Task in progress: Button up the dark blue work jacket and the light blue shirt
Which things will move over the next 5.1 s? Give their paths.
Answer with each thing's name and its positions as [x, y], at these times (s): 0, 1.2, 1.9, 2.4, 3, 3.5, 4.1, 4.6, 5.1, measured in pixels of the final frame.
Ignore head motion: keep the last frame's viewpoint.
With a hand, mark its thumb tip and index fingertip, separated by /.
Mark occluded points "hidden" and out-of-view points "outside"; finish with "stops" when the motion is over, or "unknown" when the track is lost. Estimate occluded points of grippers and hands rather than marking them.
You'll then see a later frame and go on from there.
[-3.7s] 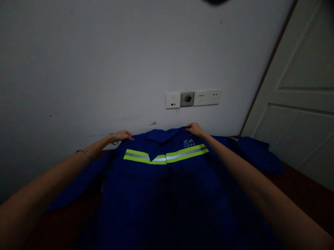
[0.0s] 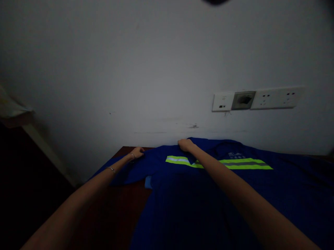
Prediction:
dark blue work jacket with reflective stripe: [217, 201] [221, 211] [221, 213] [222, 210] [223, 210] [232, 236] [233, 233] [232, 230] outside
left hand: [143, 155]/[145, 154] [138, 176]/[141, 176] [106, 180]/[107, 181] [88, 184]/[83, 192] [83, 186]/[85, 189] [127, 149]/[129, 145] [154, 220]/[158, 216] [157, 205]/[161, 190] outside
right hand: [180, 147]/[180, 146] outside/[135, 217] outside/[132, 221] [147, 244]/[145, 223] [150, 245]/[146, 224] [182, 182]/[177, 175] [189, 189]/[186, 184] [195, 194]/[184, 175] [225, 212]/[204, 205]

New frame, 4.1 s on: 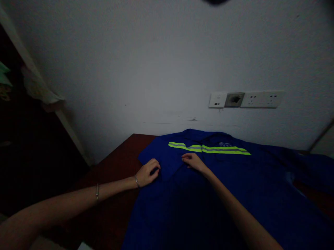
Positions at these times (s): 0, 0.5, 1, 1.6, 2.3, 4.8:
dark blue work jacket with reflective stripe: [207, 183] [208, 183] [211, 188] [213, 192] [217, 193] [209, 189]
left hand: [157, 171]/[160, 169] [159, 165]/[163, 158] [169, 191]/[177, 188] [183, 192]/[187, 192] [176, 170]/[176, 167] [134, 121]/[129, 122]
right hand: [183, 159]/[181, 158] [186, 163]/[180, 152] [202, 166]/[190, 163] [195, 193]/[188, 191] [195, 182]/[192, 168] [210, 161]/[205, 164]

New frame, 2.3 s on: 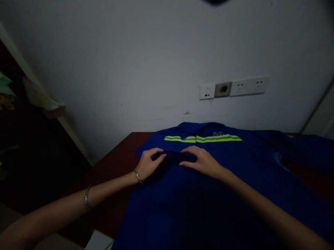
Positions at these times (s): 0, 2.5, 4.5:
left hand: [165, 155]/[165, 154] [128, 118]/[124, 119] [223, 152]/[221, 149]
right hand: [182, 164]/[180, 153] [199, 147]/[196, 151] unknown

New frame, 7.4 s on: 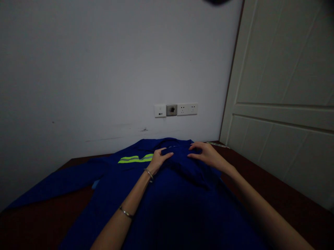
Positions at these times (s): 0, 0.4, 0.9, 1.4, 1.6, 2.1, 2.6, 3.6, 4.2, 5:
dark blue work jacket with reflective stripe: [161, 186] [161, 187] [162, 187] [161, 187] [161, 187] [160, 186] [158, 185] [159, 183] [162, 180] [163, 177]
left hand: [173, 154]/[172, 154] [174, 155]/[173, 153] [172, 153]/[172, 155] [170, 150]/[168, 152] [170, 150]/[170, 150] [173, 152]/[173, 152] [169, 151]/[170, 149] [187, 162]/[192, 161] [205, 162]/[208, 160] [207, 152]/[205, 147]
right hand: [189, 156]/[189, 151] [192, 153]/[191, 154] [193, 146]/[193, 147] [194, 148]/[191, 148] [194, 149]/[191, 148] [194, 158]/[188, 150] [192, 144]/[193, 145] [268, 109]/[265, 107] [270, 107]/[263, 104] [270, 110]/[260, 110]

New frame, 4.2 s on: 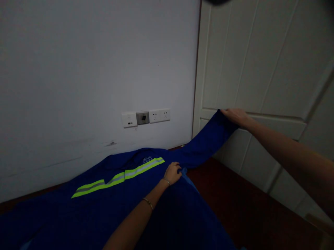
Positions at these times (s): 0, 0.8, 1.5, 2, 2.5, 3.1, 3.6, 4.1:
dark blue work jacket with reflective stripe: [135, 210] [135, 204] [135, 203] [136, 203] [134, 210] [133, 221] stops
left hand: [180, 172]/[183, 170] [182, 160]/[180, 154] [202, 160]/[199, 153] [215, 169]/[210, 160] [187, 146]/[186, 144] [120, 176]/[122, 167] unknown
right hand: [227, 115]/[222, 112] [227, 117]/[220, 117] [224, 134]/[224, 136] [216, 134]/[214, 134] [211, 150]/[209, 149] [172, 170]/[177, 168] [179, 171]/[177, 170] [164, 193]/[162, 186]

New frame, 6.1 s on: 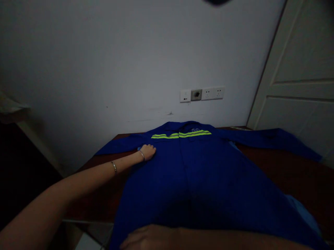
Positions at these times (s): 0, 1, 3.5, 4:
dark blue work jacket with reflective stripe: [184, 168] [182, 168] [187, 156] [185, 153]
left hand: [153, 152]/[152, 152] [158, 183]/[153, 184] [231, 137]/[227, 140] [197, 137]/[199, 138]

